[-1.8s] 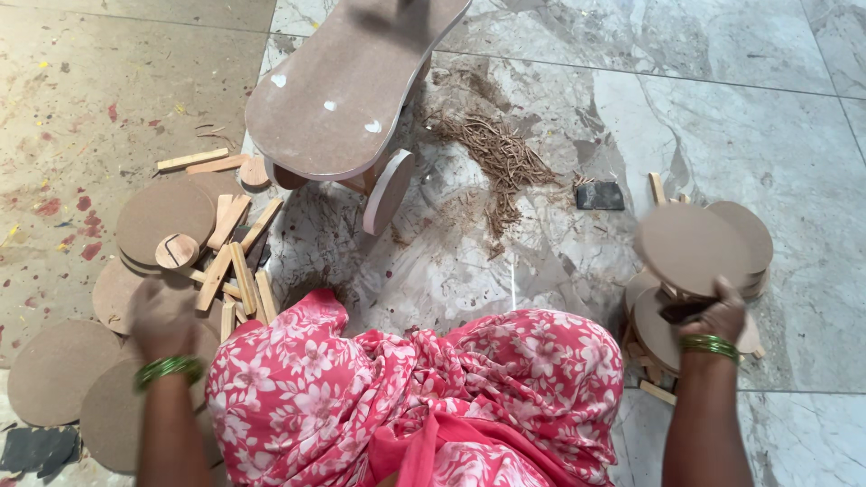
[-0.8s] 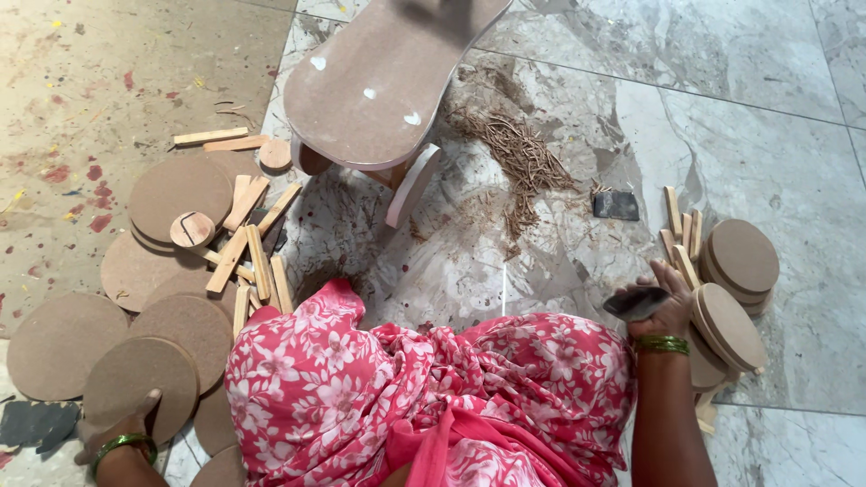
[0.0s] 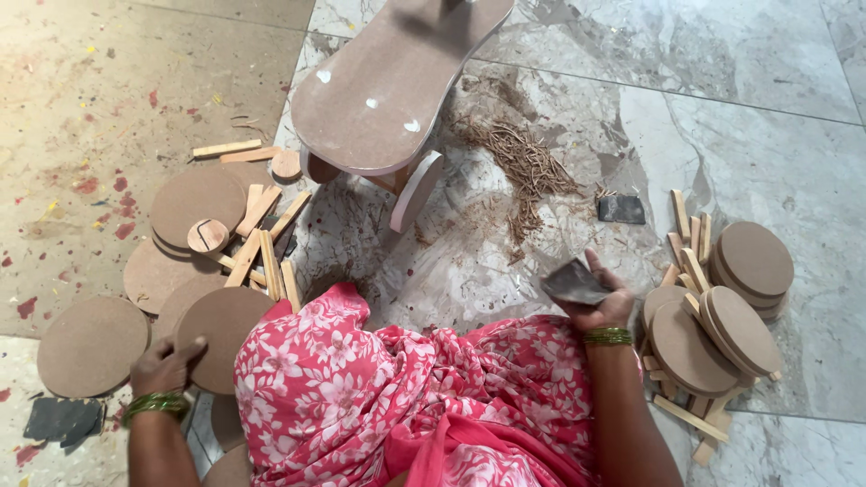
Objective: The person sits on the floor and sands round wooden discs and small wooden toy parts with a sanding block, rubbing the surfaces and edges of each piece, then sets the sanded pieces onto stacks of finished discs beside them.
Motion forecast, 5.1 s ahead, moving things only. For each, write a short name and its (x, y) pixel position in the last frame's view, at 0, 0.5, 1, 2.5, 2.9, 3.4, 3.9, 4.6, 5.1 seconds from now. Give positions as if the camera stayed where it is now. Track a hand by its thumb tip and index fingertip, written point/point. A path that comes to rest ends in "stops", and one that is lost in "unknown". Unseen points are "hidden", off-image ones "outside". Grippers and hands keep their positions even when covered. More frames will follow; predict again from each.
round wooden disc: (225, 338) (370, 250) (460, 291) (468, 309) (464, 301) (424, 276) (426, 265) (430, 275) (430, 276)
dark sanding block: (574, 283) (524, 265) (463, 268) (419, 289) (406, 315) (430, 308) (434, 286) (422, 291) (411, 294)
left hand: (207, 331)/(198, 339) (328, 242)/(323, 249) (453, 296)/(453, 288) (396, 283)/(428, 248) (433, 285)/(439, 248) (457, 288)/(446, 245) (465, 285)/(451, 239) (470, 295)/(458, 252) (400, 259)/(435, 258)
right hand: (607, 270)/(586, 251) (545, 251)/(535, 222) (462, 252)/(456, 241) (407, 315)/(417, 254) (400, 344)/(386, 288) (416, 325)/(415, 269) (423, 298)/(423, 247) (413, 299)/(407, 252) (406, 308)/(397, 265)

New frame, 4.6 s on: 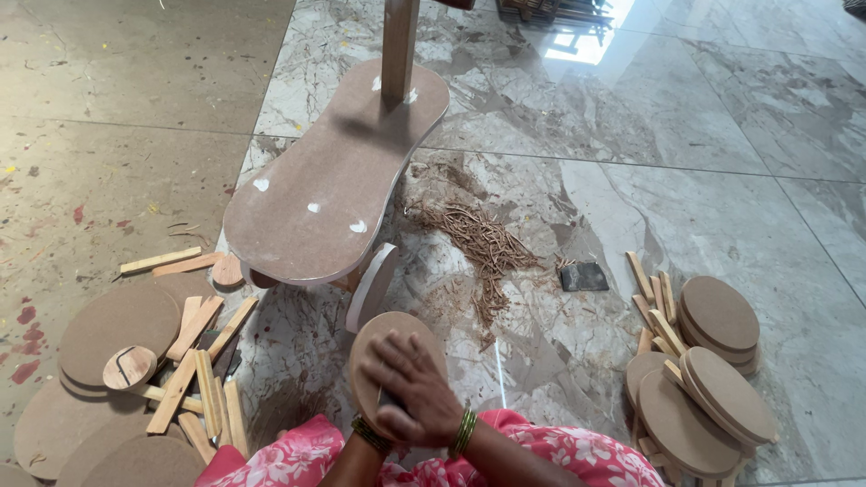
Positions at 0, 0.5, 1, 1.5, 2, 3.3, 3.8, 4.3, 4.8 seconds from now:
round wooden disc: (398, 375) (397, 375) (396, 373) (389, 371) (388, 371) (413, 382) (405, 378) (398, 364) (382, 362)
dark sanding block: (390, 396) (378, 403) (372, 414) (374, 410) (384, 399) (388, 396) (377, 413) (399, 404) (421, 397)
left hand: (446, 387)/(427, 339) (364, 355)/(404, 347) (367, 378)/(414, 361) (360, 376)/(392, 351) (401, 379)/(426, 348) (382, 363)/(416, 336) (377, 364)/(407, 339) (369, 350)/(397, 339) (347, 343)/(377, 320)
right hand: (381, 408)/(370, 353) (374, 420)/(359, 369) (370, 427)/(354, 378) (372, 418)/(362, 367) (378, 404)/(373, 354) (384, 400)/(376, 350) (374, 419)/(360, 370) (441, 329)/(427, 340) (411, 385)/(414, 375)

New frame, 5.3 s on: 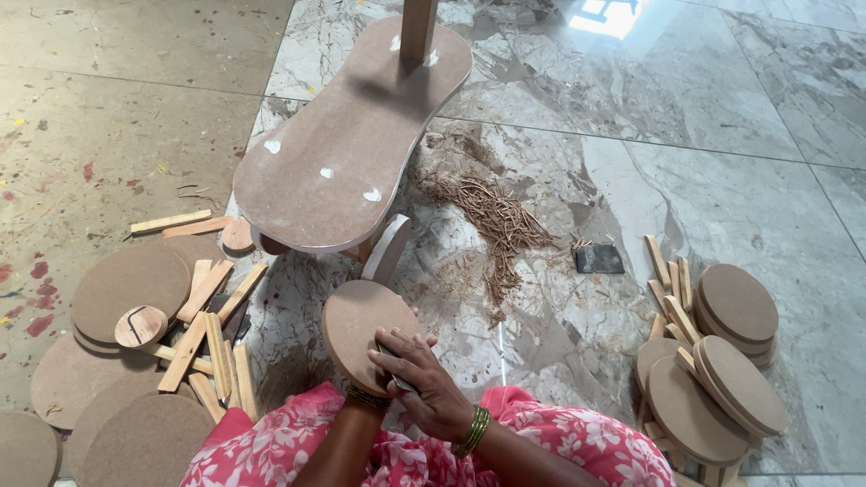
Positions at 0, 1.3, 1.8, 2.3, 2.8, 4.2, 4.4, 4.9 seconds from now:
round wooden disc: (372, 338) (401, 346) (393, 344) (393, 345) (395, 348) (426, 366) (437, 363) (423, 360)
dark sanding block: (396, 367) (392, 389) (398, 378) (405, 363) (416, 348) (481, 361) (505, 331) (428, 386)
left hand: (353, 325)/(397, 306) (382, 334)/(417, 313) (390, 336)/(423, 320) (393, 333)/(416, 311) (396, 338)/(413, 310) (403, 351)/(432, 335) (397, 358)/(414, 341) (443, 386)/(437, 364)
right hand: (392, 393)/(370, 362) (385, 394)/(372, 348) (387, 388)/(377, 340) (392, 372)/(386, 326) (404, 354)/(403, 307) (472, 345)/(455, 342) (494, 325)/(484, 319) (437, 397)/(411, 371)

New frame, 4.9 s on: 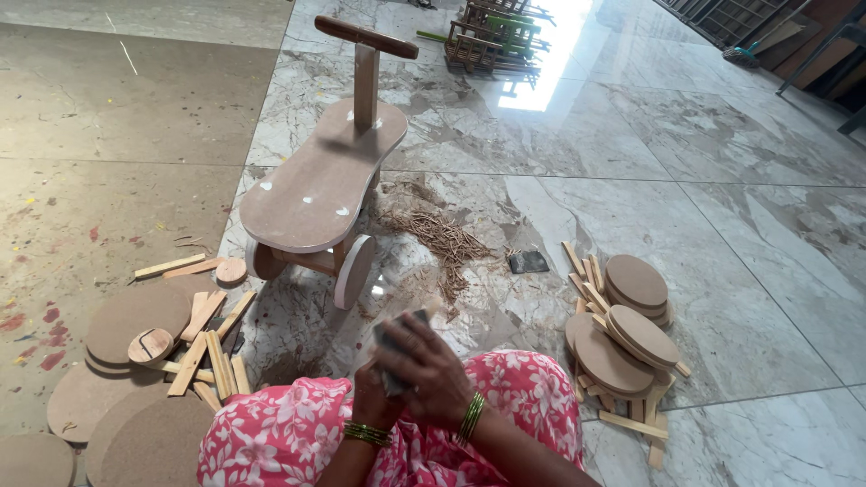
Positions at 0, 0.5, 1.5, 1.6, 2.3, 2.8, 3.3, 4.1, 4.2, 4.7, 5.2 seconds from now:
round wooden disc: (395, 349) (402, 352) (408, 332) (412, 331) (434, 337) (415, 338) (432, 342) (423, 338) (431, 338) (408, 328) (427, 323)
dark sanding block: (399, 354) (401, 348) (434, 327) (411, 343) (434, 339) (416, 343) (421, 351) (444, 322) (429, 349) (430, 334) (440, 351)
left hand: (414, 368)/(407, 352) (409, 368)/(409, 347) (400, 362)/(405, 337) (400, 365)/(402, 346) (418, 371)/(422, 343) (406, 371)/(409, 349) (415, 374)/(420, 342) (415, 369)/(414, 340) (420, 367)/(422, 339) (404, 358)/(405, 334) (412, 352)/(411, 327)
right hand: (408, 364)/(385, 342) (403, 359)/(388, 331) (429, 325)/(419, 302) (409, 350)/(397, 326) (456, 315)/(425, 327) (414, 342)/(402, 321) (452, 329)/(420, 341) (452, 313)/(429, 318) (449, 328)/(422, 338) (422, 323)/(412, 309) (450, 321)/(422, 330)

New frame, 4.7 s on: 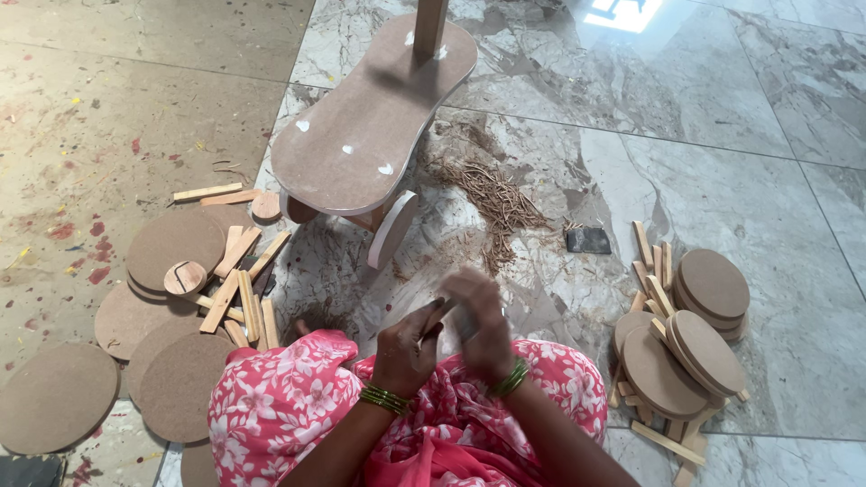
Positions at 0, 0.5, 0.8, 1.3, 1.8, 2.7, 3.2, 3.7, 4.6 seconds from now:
round wooden disc: (440, 315) (462, 311) (470, 310) (459, 323) (543, 281) (704, 352) (699, 333) stops
round wooden disc: (187, 387) (187, 387) (187, 387) (187, 387) (187, 387) (186, 390) (176, 367) (332, 291) (405, 315)
dark sanding block: (463, 319) (471, 324) (504, 286) (491, 279) (608, 304) (683, 352) (647, 292) (474, 272) (394, 339)
left hand: (432, 331)/(437, 307) (441, 333)/(444, 307) (450, 338)/(452, 314) (443, 345)/(443, 322) (299, 300)/(283, 274) (211, 388)/(140, 434) (154, 356)/(134, 352) (276, 310)/(306, 288) (358, 310)/(382, 293)
right hand: (456, 306)/(447, 287) (487, 294)/(456, 298) (523, 273)/(497, 268) (499, 280)/(480, 271) (579, 305)/(583, 294) (682, 353)/(675, 324) (652, 294)/(650, 276) (477, 273)/(464, 250) (392, 351)/(373, 318)

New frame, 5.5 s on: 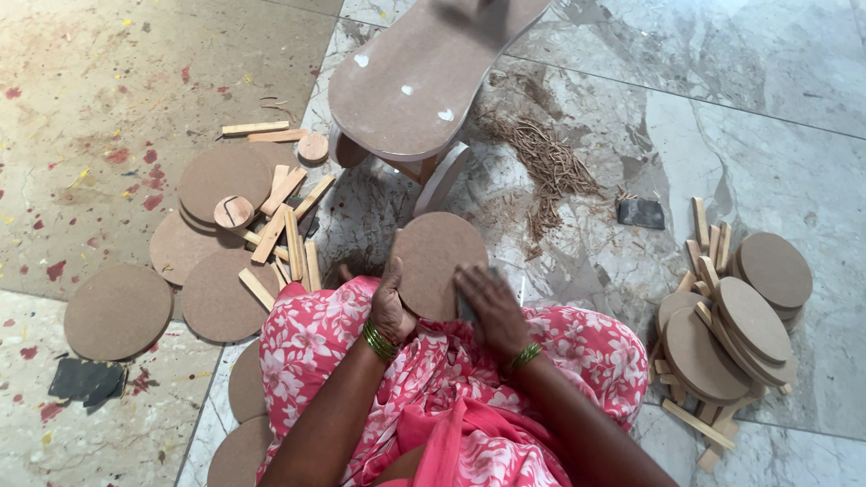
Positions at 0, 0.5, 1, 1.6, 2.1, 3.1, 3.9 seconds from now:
round wooden disc: (440, 266) (449, 233) (497, 193) (492, 201) (488, 237) (448, 260) (452, 270)
dark sanding block: (468, 298) (462, 276) (488, 255) (496, 266) (471, 278) (455, 291) (491, 278)
left hand: (393, 261)/(405, 238) (413, 222)/(430, 203) (464, 168)/(483, 162) (448, 182)/(471, 164) (435, 220)/(452, 192) (410, 251)/(434, 252) (415, 264)/(442, 266)
right hand: (468, 310)/(454, 272) (462, 293)/(448, 259) (492, 262)/(478, 225) (495, 272)/(480, 236) (468, 282)/(455, 255) (457, 318)/(439, 294) (496, 290)/(477, 254)

